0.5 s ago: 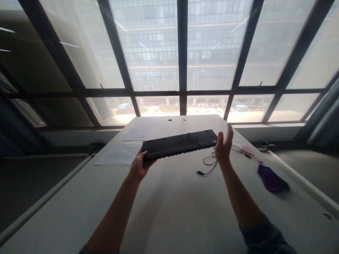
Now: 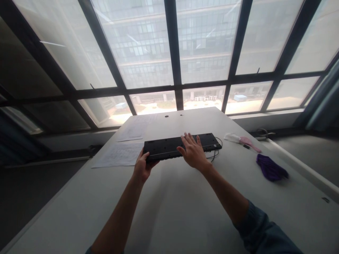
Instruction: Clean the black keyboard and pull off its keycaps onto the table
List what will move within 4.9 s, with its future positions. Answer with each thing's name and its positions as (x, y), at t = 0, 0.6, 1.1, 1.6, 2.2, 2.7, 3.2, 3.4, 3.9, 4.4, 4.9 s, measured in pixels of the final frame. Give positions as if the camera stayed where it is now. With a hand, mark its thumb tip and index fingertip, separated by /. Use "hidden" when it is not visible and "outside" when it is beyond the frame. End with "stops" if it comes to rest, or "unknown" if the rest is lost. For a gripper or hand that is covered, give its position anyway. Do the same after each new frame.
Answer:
black keyboard: (180, 147) (180, 146) (176, 144) (182, 140) (180, 138) (185, 147) (191, 155) (191, 156) (190, 156) (183, 159) (185, 160)
black keyboard cable: (216, 150) (214, 152) (206, 162) (215, 159) (212, 161) (210, 162) (208, 173) stops
left hand: (150, 153)/(147, 144) (150, 153)/(146, 145) (147, 153)/(144, 144) (144, 152)/(138, 144) (130, 145)/(146, 145) (154, 160)/(154, 158) (162, 164)/(159, 166) (162, 163)/(161, 166) (158, 160)/(157, 169) (148, 165)/(149, 173) (153, 165)/(153, 166)
right hand: (179, 147)/(182, 134) (180, 147)/(183, 135) (205, 133)/(203, 126) (214, 134)/(217, 125) (218, 133)/(219, 128) (218, 135)/(218, 139) (219, 140)/(222, 146) (219, 141)/(222, 147) (220, 140)/(221, 147) (215, 142)/(214, 146) (217, 144)/(218, 147)

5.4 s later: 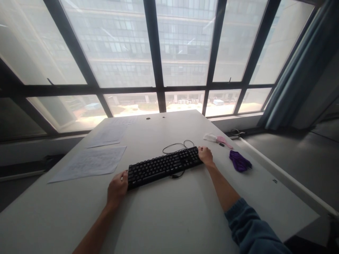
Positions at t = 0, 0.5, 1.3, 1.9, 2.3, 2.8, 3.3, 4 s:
black keyboard: (166, 166) (168, 167) (173, 166) stops
white wipe: (210, 138) (207, 138) (139, 166) (139, 183) stops
left hand: (125, 173)/(127, 172) (125, 173)/(128, 173) (126, 177)/(128, 170) (139, 178)/(140, 175) (140, 180)/(140, 169) (137, 178)/(135, 168) stops
right hand: (199, 147)/(200, 151) (211, 138)/(211, 136) (142, 176)/(137, 173) (147, 174)/(143, 176) (150, 175)/(149, 170) stops

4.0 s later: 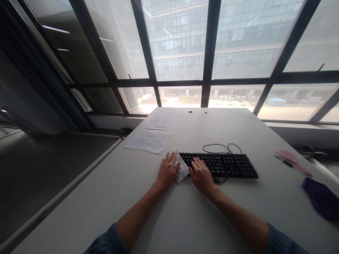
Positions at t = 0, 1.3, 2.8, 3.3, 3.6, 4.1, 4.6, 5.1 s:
white wipe: (181, 168) (182, 166) (178, 159) (173, 152) (173, 152) (176, 160) (199, 158) (218, 154)
left hand: (179, 164)/(178, 155) (181, 169)/(181, 156) (177, 175)/(173, 155) (178, 176)/(172, 154) (176, 174)/(171, 154) (178, 174)/(172, 155) (178, 175)/(173, 154) (185, 173)/(183, 159)
right hand: (190, 168)/(190, 161) (182, 181)/(178, 165) (177, 174)/(176, 163) (171, 159)/(173, 151) (170, 163)/(172, 154) (181, 172)/(178, 162) (208, 171)/(204, 162) (228, 167)/(220, 155)

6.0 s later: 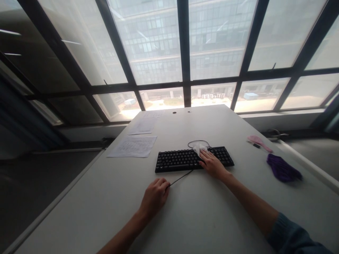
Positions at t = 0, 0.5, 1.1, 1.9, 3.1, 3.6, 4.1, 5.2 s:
black keyboard: (194, 159) (194, 159) (194, 159) (202, 163) (205, 166) stops
white wipe: (200, 150) (210, 150) (211, 149) (207, 142) (206, 142) (184, 157) (182, 155) (180, 157)
black keyboard cable: (182, 177) (152, 173) (165, 156) (150, 168) (161, 159) (159, 172) (203, 181) (203, 181)
left hand: (167, 187)/(170, 187) (138, 178)/(139, 178) (162, 161)/(164, 159) (175, 175)/(169, 155) (157, 158)/(160, 153) (152, 183)/(158, 182) (164, 180)/(162, 170) (164, 180)/(161, 161)
right hand: (201, 162)/(198, 152) (211, 162)/(208, 153) (212, 161)/(209, 153) (211, 140)/(209, 143) (206, 138)/(204, 134) (177, 184)/(168, 158) (179, 160)/(176, 149) (176, 184)/(167, 158)

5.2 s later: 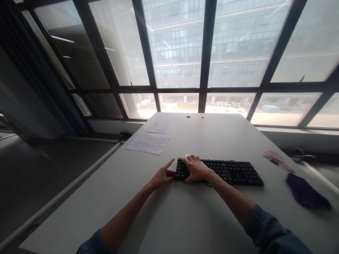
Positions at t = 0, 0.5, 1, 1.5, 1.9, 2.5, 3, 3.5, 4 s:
white wipe: (192, 159) (187, 163) (193, 162) (181, 160) (181, 161) (181, 162) (200, 161) (194, 161) (188, 161)
left hand: (175, 178)/(174, 159) (180, 183)/(178, 156) stops
right hand: (186, 184)/(180, 158) (177, 177)/(179, 163) (183, 174)/(190, 162) (174, 168)/(180, 158) (175, 172)/(179, 160) (175, 183)/(181, 167) (190, 175)/(199, 163) (187, 178)/(194, 166) (181, 180)/(185, 168)

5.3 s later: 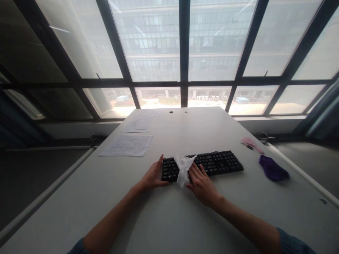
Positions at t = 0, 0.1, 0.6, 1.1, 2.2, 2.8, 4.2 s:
white wipe: (184, 169) (182, 168) (163, 170) (205, 162) (203, 152) (180, 158) (205, 165)
right hand: (185, 186)/(186, 167) (181, 184)/(185, 165) (165, 186)/(161, 174) (212, 171)/(205, 164) (199, 158)/(203, 152) (170, 187)/(174, 167) (207, 181)/(204, 166)

